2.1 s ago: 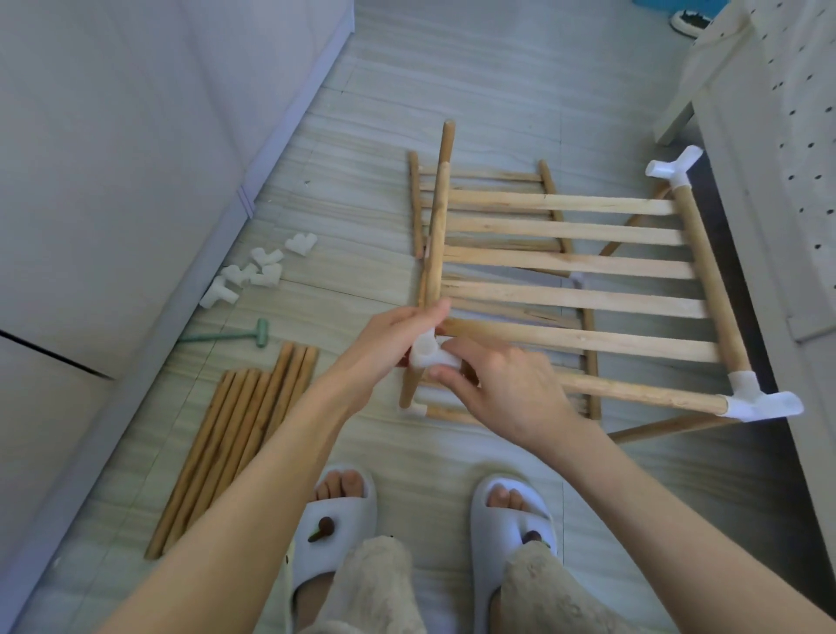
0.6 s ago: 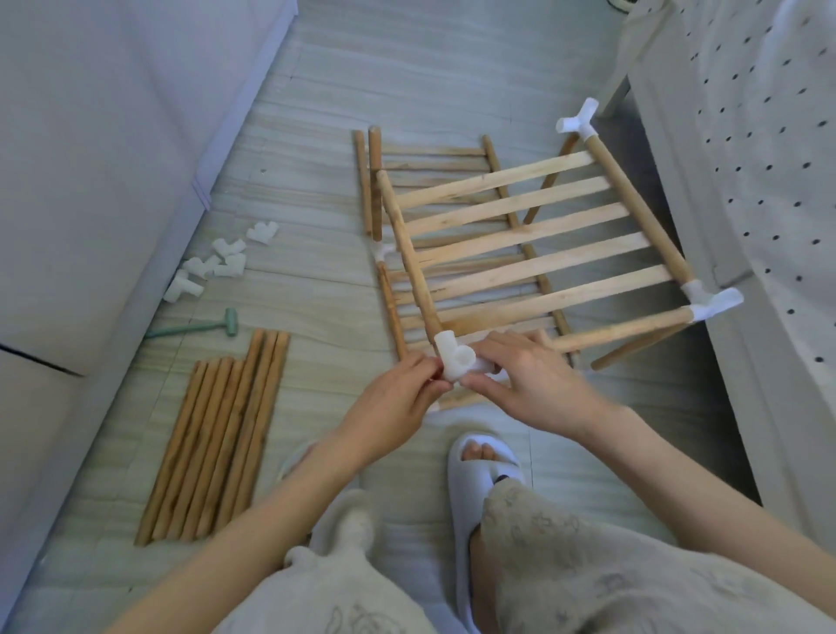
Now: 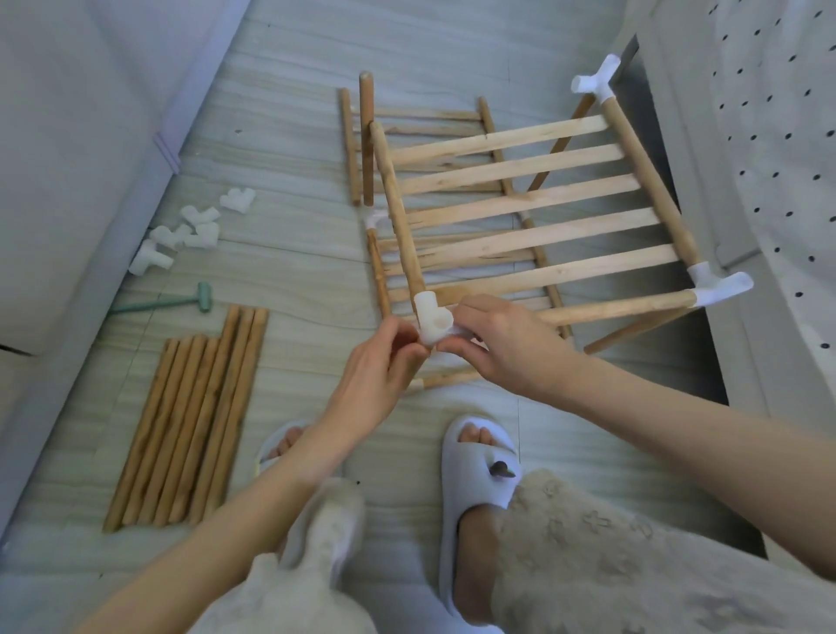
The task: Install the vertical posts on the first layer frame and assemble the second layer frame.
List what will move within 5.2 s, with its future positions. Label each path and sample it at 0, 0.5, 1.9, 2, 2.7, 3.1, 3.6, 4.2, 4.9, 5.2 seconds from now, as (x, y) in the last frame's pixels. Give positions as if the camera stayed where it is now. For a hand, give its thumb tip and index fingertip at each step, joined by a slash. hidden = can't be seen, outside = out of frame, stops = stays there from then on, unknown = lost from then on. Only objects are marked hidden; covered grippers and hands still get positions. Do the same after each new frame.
wooden slatted rack frame: (522, 229) (533, 226) (541, 216) (542, 216) (516, 209) (507, 214) (531, 206) (538, 209) (525, 210) (525, 211)
white plastic corner connector: (434, 320) (439, 349) (433, 339) (433, 337) (470, 353) (550, 362) (583, 346) (580, 353) (598, 353) (603, 352)
left hand: (424, 344)/(419, 344) (444, 308)/(432, 319) (434, 281)/(448, 296) (437, 282)/(449, 296) (467, 335)/(468, 311) (522, 354)/(524, 356) (605, 313)/(605, 317) (579, 306)/(585, 286) (508, 341)/(534, 315) (543, 339)/(549, 326)
right hand: (436, 337)/(444, 330) (428, 357)/(444, 341) (442, 347)/(456, 345) (442, 345)/(458, 347) (478, 360)/(483, 339) (626, 295)/(626, 300) (614, 247)/(622, 289) (603, 251)/(615, 284) (610, 315)/(599, 320) (621, 333)/(605, 318)

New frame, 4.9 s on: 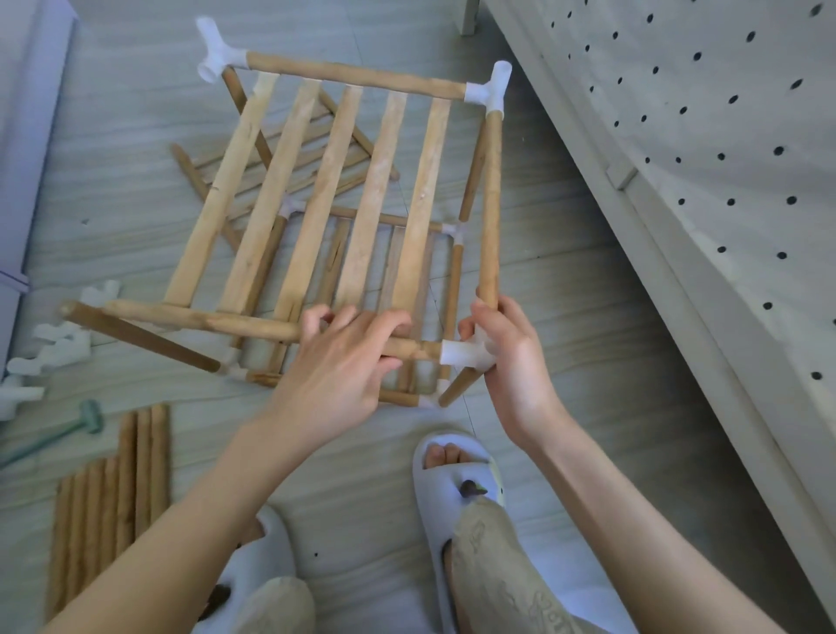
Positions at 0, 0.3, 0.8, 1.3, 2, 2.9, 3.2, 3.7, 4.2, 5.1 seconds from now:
wooden slatted rack frame: (337, 222) (334, 224) (321, 217) (318, 220) (323, 224) (330, 216) (323, 210) (321, 209) (335, 208) (324, 213)
white plastic corner connector: (470, 353) (483, 347) (471, 338) (466, 338) (455, 338) (345, 368) (303, 379) (269, 379) (238, 375) (399, 358)
left hand: (390, 363)/(403, 328) (414, 355)/(423, 335) (407, 335)/(422, 307) (460, 358)/(403, 334) (447, 355)/(412, 320) (318, 348)/(320, 317) (400, 403)/(323, 287) (378, 382)/(316, 289) (346, 381)/(303, 301) (209, 318)/(190, 244)
right hand: (466, 308)/(462, 314) (488, 322)/(470, 308) (485, 309)/(468, 280) (482, 311)/(465, 289) (464, 300)/(458, 301) (411, 296)/(404, 348) (396, 376)/(356, 268) (367, 393)/(326, 302) (335, 395)/(323, 301) (295, 309)/(298, 246)

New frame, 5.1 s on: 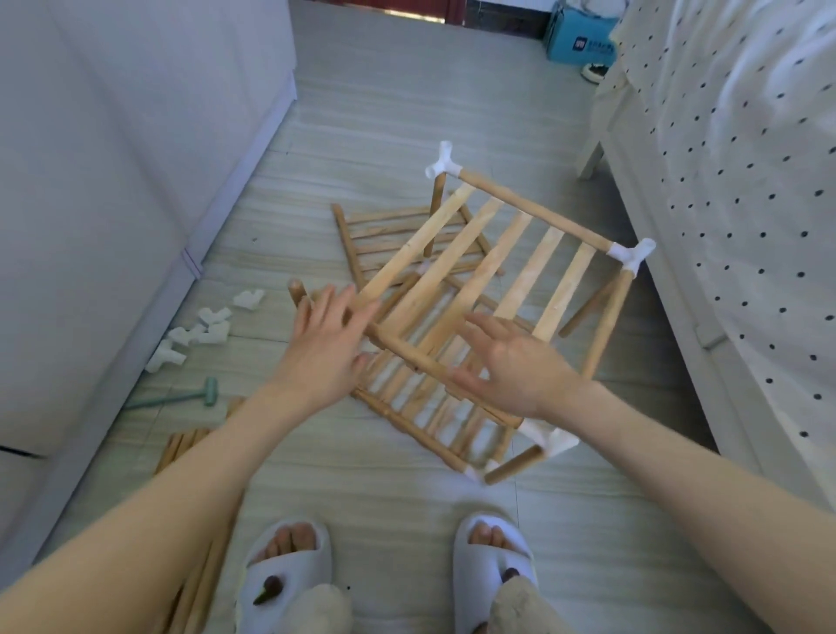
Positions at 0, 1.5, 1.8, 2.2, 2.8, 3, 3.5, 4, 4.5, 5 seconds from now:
wooden slatted rack frame: (470, 301) (480, 300) (463, 299) (468, 298) (484, 311) (484, 311) (489, 307) (472, 304) stops
white plastic corner connector: (550, 435) (296, 238) (296, 238) (296, 238) (296, 238) (327, 254) (328, 270) (314, 358) stops
round wooden rod: (219, 543) (219, 543) (228, 509) (245, 466) (363, 357) (407, 328) (468, 357) (481, 376) (490, 403) (474, 395)
left hand: (366, 351)/(374, 296) (252, 457)/(261, 437) (243, 474)/(236, 463) (262, 442)/(254, 440) (351, 334)/(351, 333) (319, 266)/(318, 256) (327, 268)/(324, 257) (326, 356)/(316, 351) (321, 354)/(322, 335) (321, 356)/(323, 346)
right hand: (445, 369)/(451, 321) (337, 403)/(354, 399) (330, 435)/(351, 427) (334, 441)/(348, 433) (375, 402)/(372, 416) (411, 352)/(401, 360) (459, 350)/(453, 359) (504, 403)/(492, 385) (485, 406)/(502, 417) (465, 402)/(473, 394)

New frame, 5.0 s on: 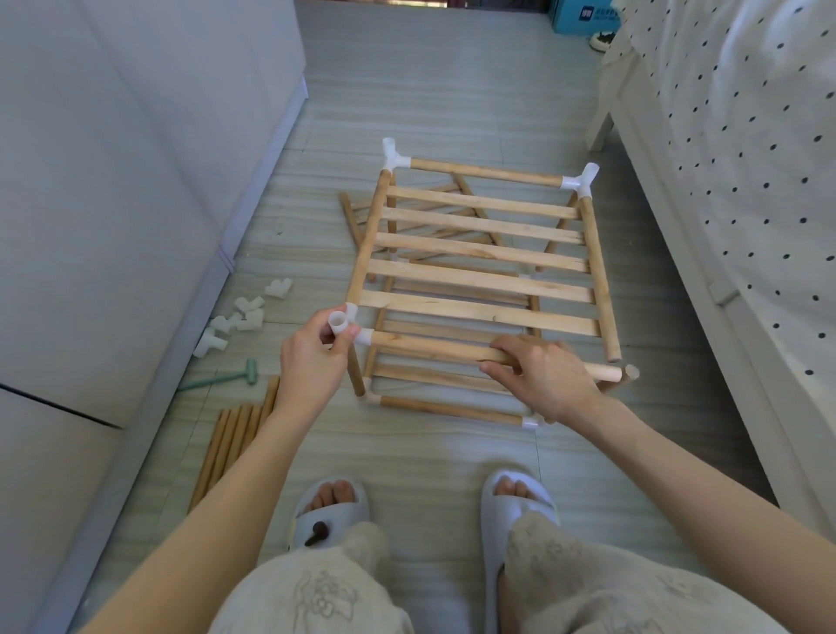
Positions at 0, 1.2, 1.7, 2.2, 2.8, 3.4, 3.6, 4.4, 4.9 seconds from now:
white plastic corner connector: (249, 320) (249, 320) (249, 320) (250, 315) (266, 275) (515, 281) (594, 287) (645, 360) (646, 356)
left hand: (350, 324)/(351, 316) (303, 408)/(305, 383) (243, 367)/(241, 346) (252, 329)/(256, 317) (265, 268)/(263, 259) (503, 271)/(519, 248) (582, 289)/(617, 262) (570, 368)/(575, 336) (578, 361)/(575, 345)
right hand: (480, 357)/(488, 352) (393, 351)/(388, 327) (310, 267)/(318, 257) (308, 267)/(326, 284) (337, 265)/(330, 267) (547, 274)/(530, 252) (621, 283)/(604, 261) (650, 365)/(653, 351) (648, 364)/(653, 357)

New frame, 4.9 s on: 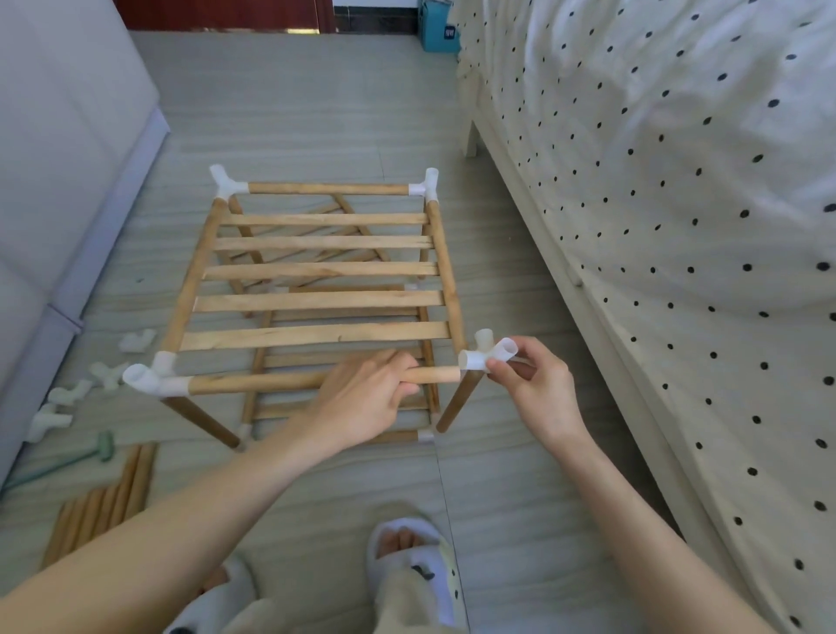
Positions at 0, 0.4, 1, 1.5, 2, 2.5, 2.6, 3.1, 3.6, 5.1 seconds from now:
wooden slatted rack frame: (324, 290) (323, 290) (321, 291) (319, 291) (318, 288) (305, 293) (309, 291) (303, 302) (317, 289) (328, 287)
round wooden rod: (324, 380) (320, 378) (314, 378) (312, 380) (286, 377) (222, 360) (216, 362) (127, 331) (138, 309) (160, 305)
white plastic corner connector: (487, 352) (477, 358) (465, 361) (463, 366) (436, 389) (365, 412) (357, 417) (170, 435) (182, 421) (183, 422)
left hand: (420, 370)/(421, 353) (420, 367)/(421, 348) (416, 365)/(418, 349) (415, 370)/(421, 352) (386, 390)/(401, 370) (357, 447)/(350, 394) (358, 449)/(346, 404) (183, 428)/(177, 390) (153, 355)/(182, 380) (146, 346)/(171, 364)
right hand: (489, 360)/(491, 352) (478, 364)/(481, 353) (460, 372)/(468, 363) (458, 377)/(467, 370) (432, 408)/(442, 394) (389, 346)/(380, 380) (383, 338)/(373, 364) (313, 394)/(312, 414) (228, 419)/(227, 399) (225, 404)/(231, 395)

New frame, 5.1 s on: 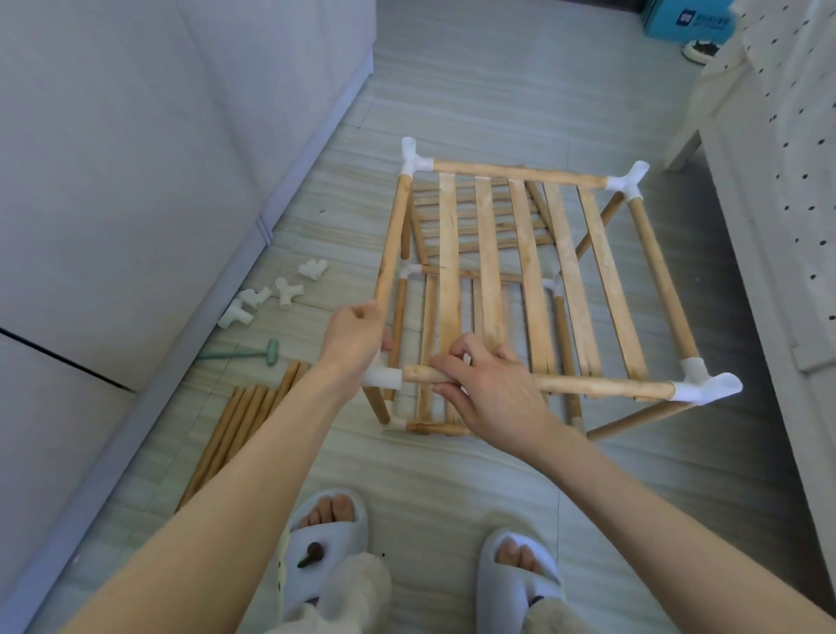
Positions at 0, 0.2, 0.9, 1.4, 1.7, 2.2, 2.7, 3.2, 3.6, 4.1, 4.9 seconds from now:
wooden slatted rack frame: (529, 285) (528, 287) (515, 291) (517, 288) (513, 291) (519, 289) (525, 291) (543, 303) (545, 303) (542, 300) (527, 284)
round wooden rod: (389, 259) (393, 274) (393, 274) (393, 274) (393, 274) (393, 274) (393, 274) (393, 274) (393, 274) (393, 274) (398, 278)
white plastic corner connector: (379, 374) (381, 376) (383, 382) (387, 380) (400, 402) (408, 407) (406, 409) (394, 399) (393, 398) (392, 395) (414, 399)
left hand: (370, 294)/(380, 315) (357, 308)/(365, 308) (371, 352)/(404, 383) (368, 362)/(401, 381) (392, 398)/(390, 363) (430, 415)/(418, 397) (431, 414)/(414, 398) (424, 416)/(407, 364) (394, 425)/(393, 359) (380, 293)/(400, 304) (400, 260)/(409, 290)
right hand: (437, 380)/(432, 368) (430, 386)/(432, 372) (385, 390)/(414, 392) (381, 396)/(413, 389) (432, 410)/(442, 395) (452, 399)/(458, 400) (449, 404)/(454, 403) (446, 414)/(445, 396) (447, 407)/(442, 384) (388, 411)/(421, 385) (411, 409)/(435, 396)

